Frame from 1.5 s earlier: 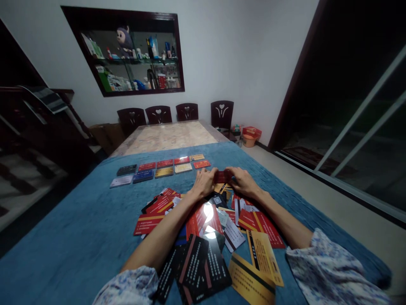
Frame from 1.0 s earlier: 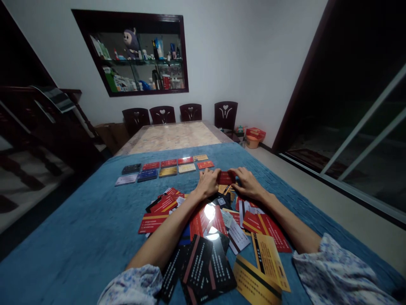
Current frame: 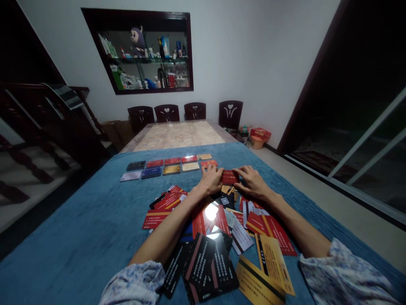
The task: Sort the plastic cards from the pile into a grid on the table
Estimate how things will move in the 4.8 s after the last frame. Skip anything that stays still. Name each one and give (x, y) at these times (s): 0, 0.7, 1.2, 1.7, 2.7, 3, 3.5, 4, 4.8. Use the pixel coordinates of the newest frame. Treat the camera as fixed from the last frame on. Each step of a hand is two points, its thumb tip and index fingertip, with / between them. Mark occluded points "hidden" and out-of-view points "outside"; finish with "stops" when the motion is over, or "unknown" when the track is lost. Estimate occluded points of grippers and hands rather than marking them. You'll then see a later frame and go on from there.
red plastic card: (230, 177) (223, 181) (210, 181) (190, 178) (160, 168) (155, 162) stops
left hand: (221, 182)/(224, 172) (216, 185)/(216, 182) (203, 187)/(203, 183) (184, 185)/(186, 179) (152, 175)/(159, 169) (148, 168)/(154, 165) (147, 168)/(152, 165) (147, 169)/(151, 168) (147, 170)/(151, 170)
right hand: (235, 182)/(231, 171) (228, 186)/(226, 176) (217, 188)/(216, 179) (199, 185)/(200, 178) (170, 174)/(171, 168) (165, 168)/(166, 163) (162, 166)/(163, 162) (163, 168)/(163, 164) (164, 167)/(165, 166)

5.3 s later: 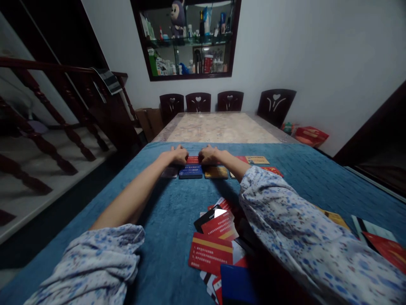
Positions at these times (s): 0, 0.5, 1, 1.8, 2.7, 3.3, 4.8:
right hand: (202, 164)/(201, 162) (201, 165)/(201, 161) (204, 159)/(200, 156) (228, 168)/(224, 167) (303, 195)/(294, 194) (316, 206)/(298, 198) (327, 203)/(314, 198)

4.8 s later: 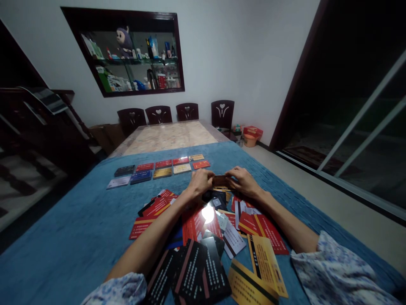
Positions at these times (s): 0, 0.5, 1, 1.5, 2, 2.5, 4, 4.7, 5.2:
gold card with black stripe: (219, 180) (218, 178) (217, 178) (217, 177) (217, 176) (214, 172) (198, 154) stops
left hand: (211, 178)/(215, 181) (208, 180)/(214, 172) (207, 180)/(212, 175) (207, 179)/(211, 173) (209, 184)/(211, 175) (204, 181)/(207, 171) (191, 161)/(192, 159) (191, 163)/(192, 162) (192, 165)/(193, 162)
right hand: (228, 178)/(224, 177) (228, 181)/(222, 172) (228, 183)/(220, 172) (229, 182)/(220, 169) (226, 182)/(220, 170) (222, 179)/(216, 169) (205, 159)/(202, 157) stops

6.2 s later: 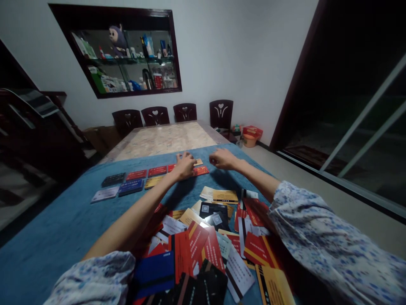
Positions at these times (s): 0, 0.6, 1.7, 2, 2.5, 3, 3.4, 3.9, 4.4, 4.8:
gold card with black stripe: (225, 197) (225, 197) (225, 196) (224, 197) (224, 196) (225, 190) (224, 188) stops
left hand: (193, 170)/(197, 167) (207, 184)/(214, 182) (215, 203)/(215, 201) (215, 201)/(217, 200) (215, 200)/(220, 196) (210, 192)/(218, 190) (210, 192)/(218, 182) stops
right hand: (216, 163)/(211, 165) (232, 180)/(229, 182) (232, 203)/(228, 197) (233, 201)/(230, 199) (232, 195)/(228, 196) (234, 188)/(227, 184) (233, 190)/(225, 181) (231, 191)/(224, 181) (231, 191)/(225, 178) (230, 191)/(226, 178)

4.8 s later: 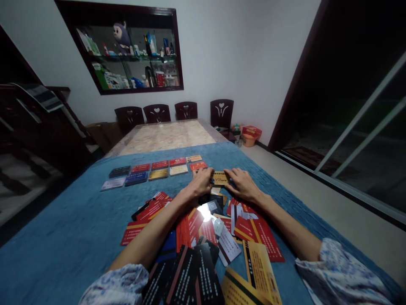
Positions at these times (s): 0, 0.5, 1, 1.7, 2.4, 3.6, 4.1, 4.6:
gold card with black stripe: (219, 178) (219, 178) (215, 171) (201, 159) (194, 156) stops
left hand: (209, 185)/(214, 176) (209, 184)/(211, 175) (206, 179)/(207, 173) (193, 165)/(194, 161) (189, 162)/(190, 160) (188, 164)/(190, 162) (188, 164)/(189, 162) (189, 162)/(193, 159)
right hand: (226, 184)/(223, 172) (225, 184)/(221, 172) (223, 177)/(222, 172) (209, 162)/(208, 160) (202, 159)/(200, 157) (200, 160)/(197, 159) (200, 161)/(198, 160) (205, 158)/(199, 154)

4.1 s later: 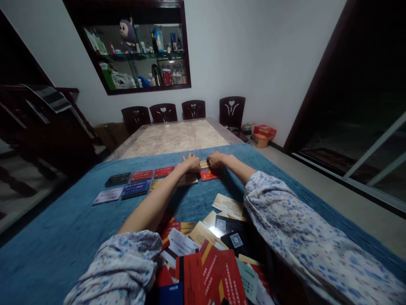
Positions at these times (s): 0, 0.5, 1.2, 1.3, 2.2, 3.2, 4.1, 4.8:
cream card with dark side: (228, 205) (228, 205) (228, 205) (228, 205) (228, 205) (227, 197) stops
left hand: (197, 171)/(198, 168) (198, 169)/(204, 164) (205, 192)/(214, 188) (206, 193)/(215, 189) unknown
right hand: (212, 167)/(208, 165) (218, 164)/(210, 159) (228, 177)/(225, 179) (229, 178)/(226, 180) (236, 213)/(233, 206) (239, 198)/(234, 197) (242, 199)/(233, 189) (243, 200)/(232, 189)

